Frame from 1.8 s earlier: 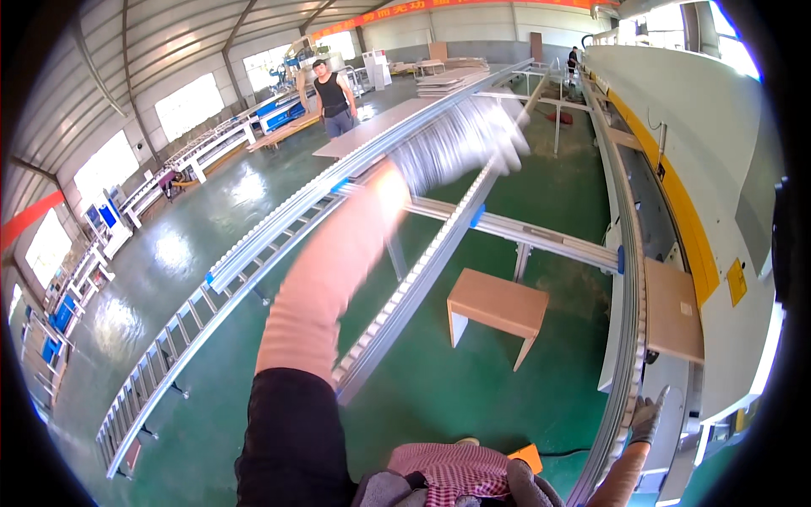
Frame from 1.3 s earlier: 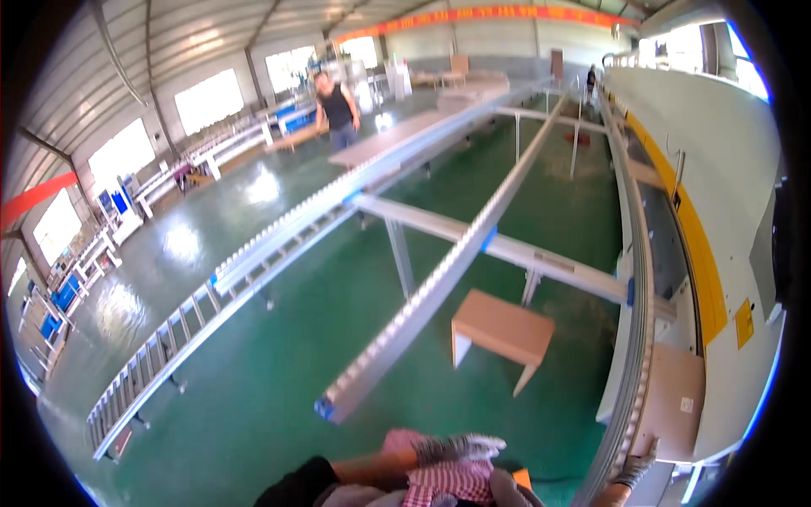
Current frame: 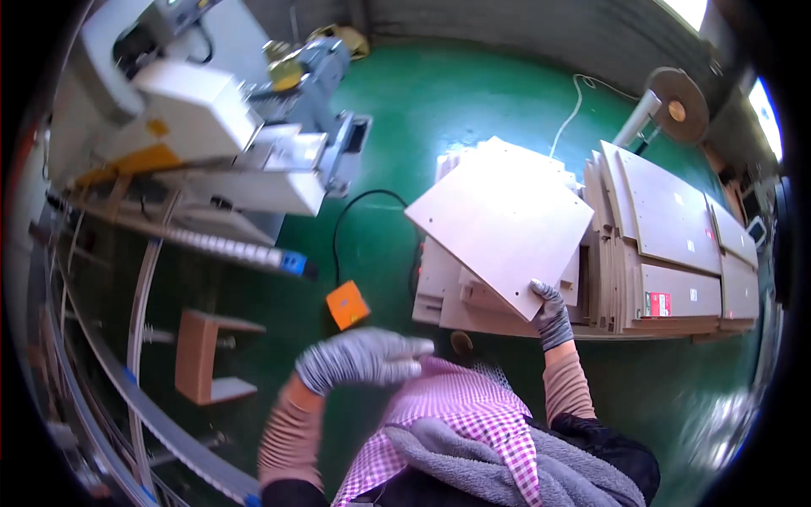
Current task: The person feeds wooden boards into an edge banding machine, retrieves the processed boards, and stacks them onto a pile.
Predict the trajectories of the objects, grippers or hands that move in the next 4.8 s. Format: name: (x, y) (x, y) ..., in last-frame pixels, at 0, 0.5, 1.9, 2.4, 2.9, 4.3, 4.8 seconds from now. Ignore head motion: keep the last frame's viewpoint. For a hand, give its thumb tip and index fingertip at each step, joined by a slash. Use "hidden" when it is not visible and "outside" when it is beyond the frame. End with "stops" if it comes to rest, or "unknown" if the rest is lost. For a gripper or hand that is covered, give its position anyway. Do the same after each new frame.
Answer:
square wooden board with white label: (501, 222) (521, 188) hidden hidden (532, 182) stops
square wooden board with white label: (118, 193) (118, 193) (118, 193) (118, 193) (118, 193) (526, 278) (537, 270)
left hand: (412, 372)/(430, 342) (397, 397)/(403, 399) unknown
right hand: (534, 285)/(526, 272) (561, 226)/(556, 224) (405, 183)/(397, 170) (308, 180)/(306, 171) (274, 187)/(268, 199) (506, 320)/(503, 318) (510, 318)/(513, 312)

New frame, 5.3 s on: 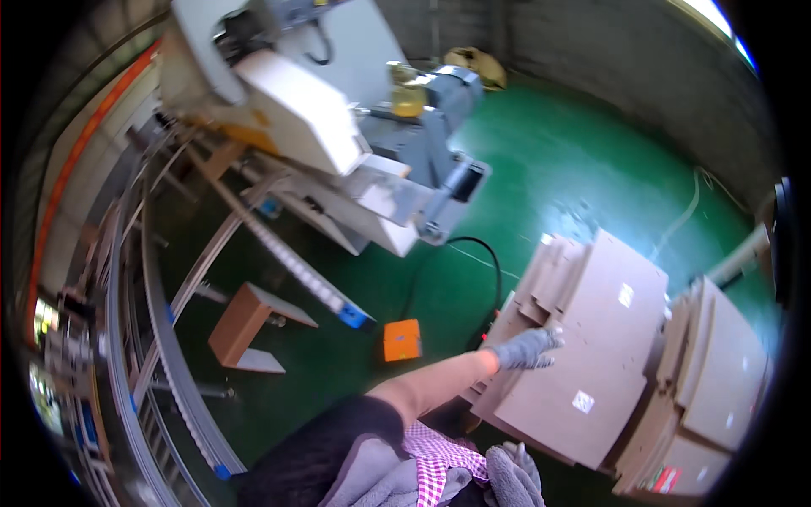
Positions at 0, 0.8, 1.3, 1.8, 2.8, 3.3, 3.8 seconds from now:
square wooden board with white label: (223, 158) (223, 158) (223, 158) (255, 185) (426, 300) (652, 319) (598, 276)
left hand: (550, 361)/(559, 341) (255, 299)/(260, 296) (272, 359)/(281, 361) (273, 367)/(281, 366) (360, 259)/(371, 254) (582, 299)/(579, 288) (578, 326)/(578, 309)
right hand: (522, 450)/(508, 446) (340, 220)/(337, 226) (327, 193)/(318, 199) (310, 205)/(306, 205) (479, 371)/(481, 367) (649, 352)/(655, 356) (652, 355)/(668, 345)

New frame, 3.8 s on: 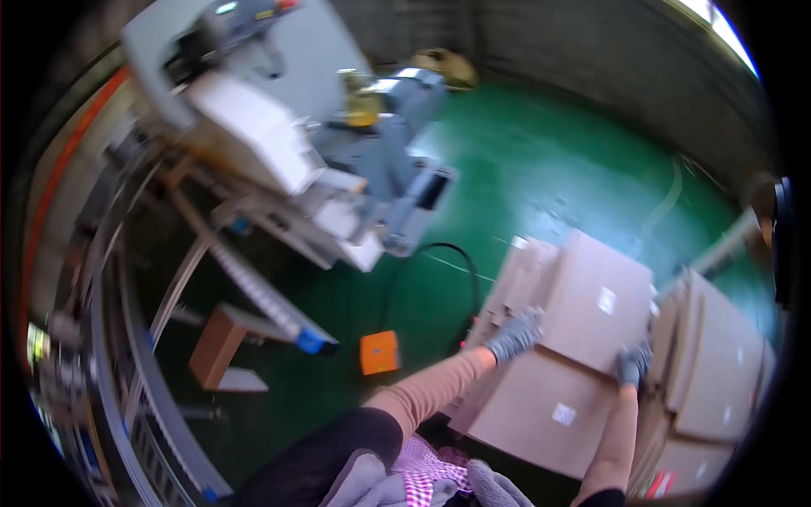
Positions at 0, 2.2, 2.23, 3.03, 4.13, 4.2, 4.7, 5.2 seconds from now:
square wooden board with white label: (598, 302) (630, 312) stops
square wooden board with white label: (181, 169) (181, 169) (181, 169) (296, 203) (551, 465) (554, 469) (575, 440) (568, 434)
left hand: (576, 349)/(579, 331) (256, 349)/(265, 345) (257, 350)/(265, 346) (256, 355)/(267, 351) (482, 412)/(483, 379) (486, 414)/(487, 383) (522, 410)/(523, 378) (507, 409)/(513, 389)
right hand: (652, 382)/(671, 373) (304, 206)/(309, 214) (305, 205)/(310, 213) (305, 218)/(303, 220) outside/(510, 504) outside/(507, 502) (510, 466)/(509, 456) (483, 483)/(481, 477)

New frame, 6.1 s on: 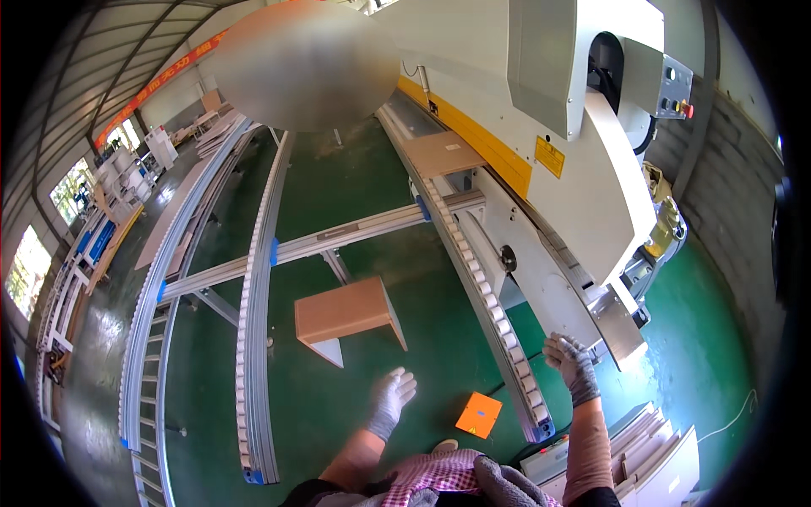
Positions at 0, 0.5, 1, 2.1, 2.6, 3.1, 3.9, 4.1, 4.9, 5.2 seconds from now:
grooved wooden board with white label: (442, 153) (442, 153) (442, 153) (577, 389) hidden hidden outside (670, 498) (668, 484) (668, 467)
left hand: (396, 376)/(403, 371) (344, 375)/(346, 360) (163, 183)/(168, 171) (474, 411)/(470, 399) (589, 506)/(604, 484) (602, 488)/(607, 484) (462, 473)/(464, 465) (453, 471)/(453, 472) (434, 474)/(435, 467) (410, 451)/(412, 446)
right hand: (566, 341)/(555, 337) (515, 286)/(505, 288) (581, 290)/(566, 285) (569, 376)/(562, 370) outside outside outside outside (634, 500)/(654, 499) (620, 432)/(622, 421)

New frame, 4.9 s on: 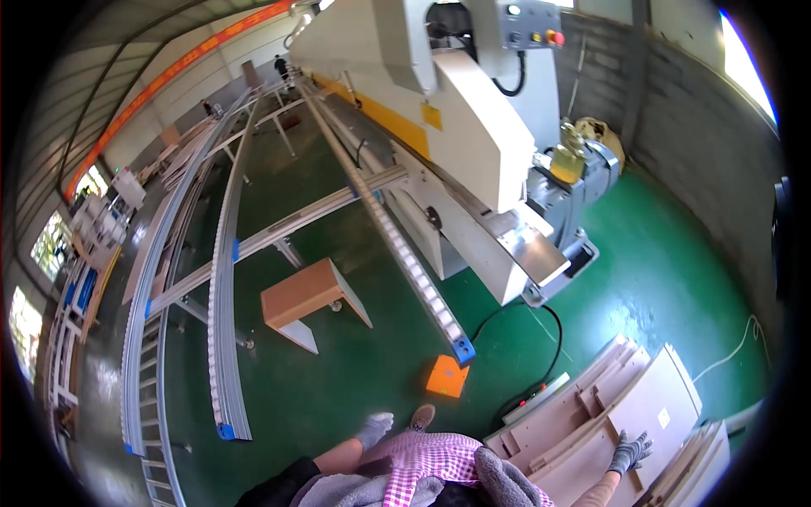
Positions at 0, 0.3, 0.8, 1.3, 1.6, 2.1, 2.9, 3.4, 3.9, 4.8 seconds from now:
grooved wooden board with white label: (656, 412) (634, 383) stops
left hand: (393, 422)/(394, 416) (368, 402)/(370, 398) (348, 428)/(346, 428) (350, 416)/(350, 419) (354, 405)/(355, 405) (354, 414)/(354, 414) (356, 415)/(354, 414) (355, 414)/(355, 416) (347, 415)/(348, 413) (351, 411)/(349, 411)
right hand: (623, 436)/(648, 433) (563, 351)/(565, 341) (455, 301)/(457, 297) (448, 295)/(449, 297) (445, 292)/(446, 297) (453, 297)/(452, 305) (465, 279)/(465, 290) (465, 254)/(462, 269) (452, 244)/(445, 256) (455, 237)/(449, 246)

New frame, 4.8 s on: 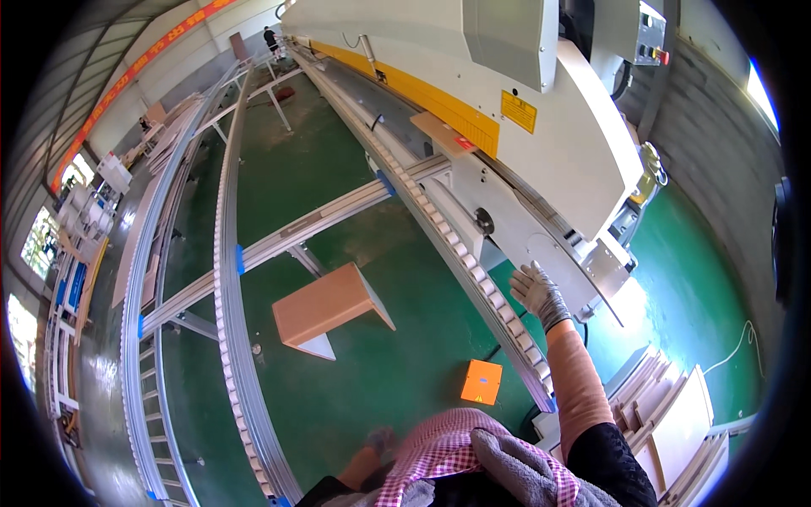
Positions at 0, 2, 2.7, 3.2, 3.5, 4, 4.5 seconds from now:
small wooden board with red sticker: (442, 133) (623, 419) (612, 500) (623, 494) (623, 489) (624, 485) (630, 478)
left hand: (393, 437)/(390, 435) (582, 391)/(572, 366) (581, 478)/(587, 467) (603, 479)/(614, 456) (618, 457)/(615, 429) unknown
right hand: (536, 263)/(520, 268) (623, 473)/(630, 467) outside outside/(623, 501) (589, 506)/(617, 486) (605, 501)/(630, 479) (614, 487)/(638, 466)

